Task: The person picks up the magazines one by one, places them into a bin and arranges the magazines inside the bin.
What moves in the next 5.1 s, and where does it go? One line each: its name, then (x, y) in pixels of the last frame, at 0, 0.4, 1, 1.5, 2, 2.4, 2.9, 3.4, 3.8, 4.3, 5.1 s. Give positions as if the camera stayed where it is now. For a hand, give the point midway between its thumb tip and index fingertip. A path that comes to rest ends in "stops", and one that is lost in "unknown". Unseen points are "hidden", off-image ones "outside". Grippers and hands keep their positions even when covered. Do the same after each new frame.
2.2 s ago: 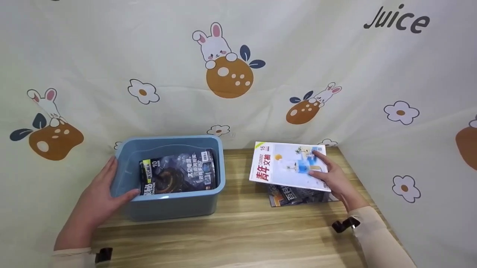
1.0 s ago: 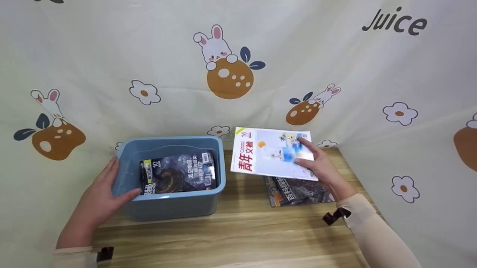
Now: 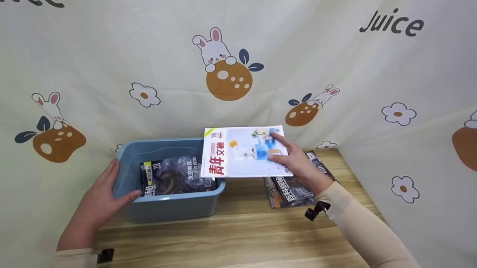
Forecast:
white magazine with red title: (245, 151) (232, 151) (212, 156) (198, 158) (185, 162) (178, 163) (171, 166) (168, 168) (166, 167) (175, 180) (177, 182)
right hand: (267, 147) (255, 147) (234, 149) (220, 150) (206, 153) (199, 154) (191, 155) (187, 157) (186, 156) (189, 148) (257, 163)

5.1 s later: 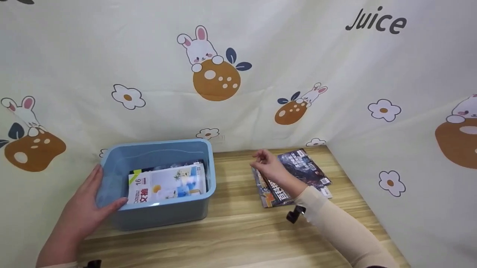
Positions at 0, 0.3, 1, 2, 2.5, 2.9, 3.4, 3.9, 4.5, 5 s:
dark sci-fi magazine: (295, 174) (295, 174) (295, 174) (292, 174) (292, 174) (293, 174) (293, 174) (291, 169) (284, 163) (279, 159)
right hand: (248, 163) (280, 167) (307, 163) (301, 168) (302, 167) (304, 165) (303, 168) (304, 164) (300, 159) (298, 153)

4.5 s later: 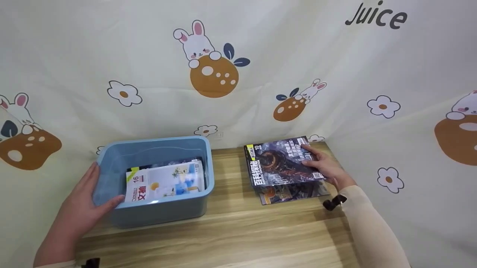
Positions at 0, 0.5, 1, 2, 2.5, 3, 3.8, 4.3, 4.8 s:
dark sci-fi magazine: (282, 161) (278, 157) (273, 152) (243, 146) (216, 147) (197, 157) (175, 161) (169, 162) (160, 165)
right hand: (299, 155) (297, 150) (293, 146) (268, 139) (241, 139) (221, 146) (200, 150) (190, 151) (182, 152)

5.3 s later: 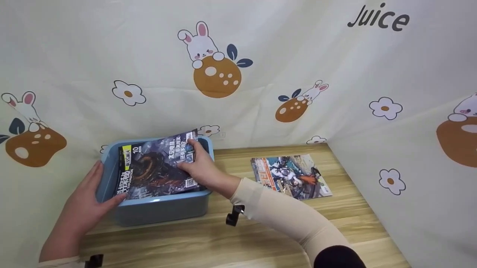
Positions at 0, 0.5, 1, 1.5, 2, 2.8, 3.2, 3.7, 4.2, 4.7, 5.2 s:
dark sci-fi magazine: (159, 166) (159, 165) (164, 176) stops
colorful comic magazine with orange title: (291, 177) (291, 177) (291, 177) (291, 177) (291, 177) (287, 172) (284, 171) (282, 166) (278, 162) (272, 153) (266, 150)
right hand: (180, 153) (183, 146) (220, 147) (281, 160) (309, 174) (306, 175) (303, 174) (302, 168) (301, 165) (299, 159) (296, 155)

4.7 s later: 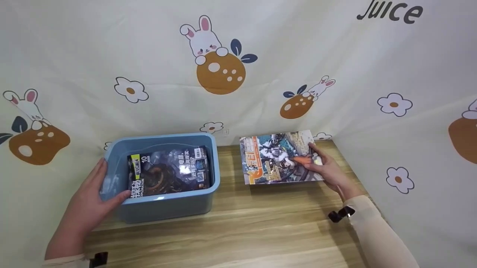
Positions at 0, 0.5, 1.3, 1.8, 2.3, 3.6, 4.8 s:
colorful comic magazine with orange title: (279, 157) (275, 154) (257, 145) (237, 146) (217, 148) (178, 157) (164, 162)
right hand: (304, 157) (301, 153) (287, 143) (268, 143) (249, 144) (210, 148) (191, 150)

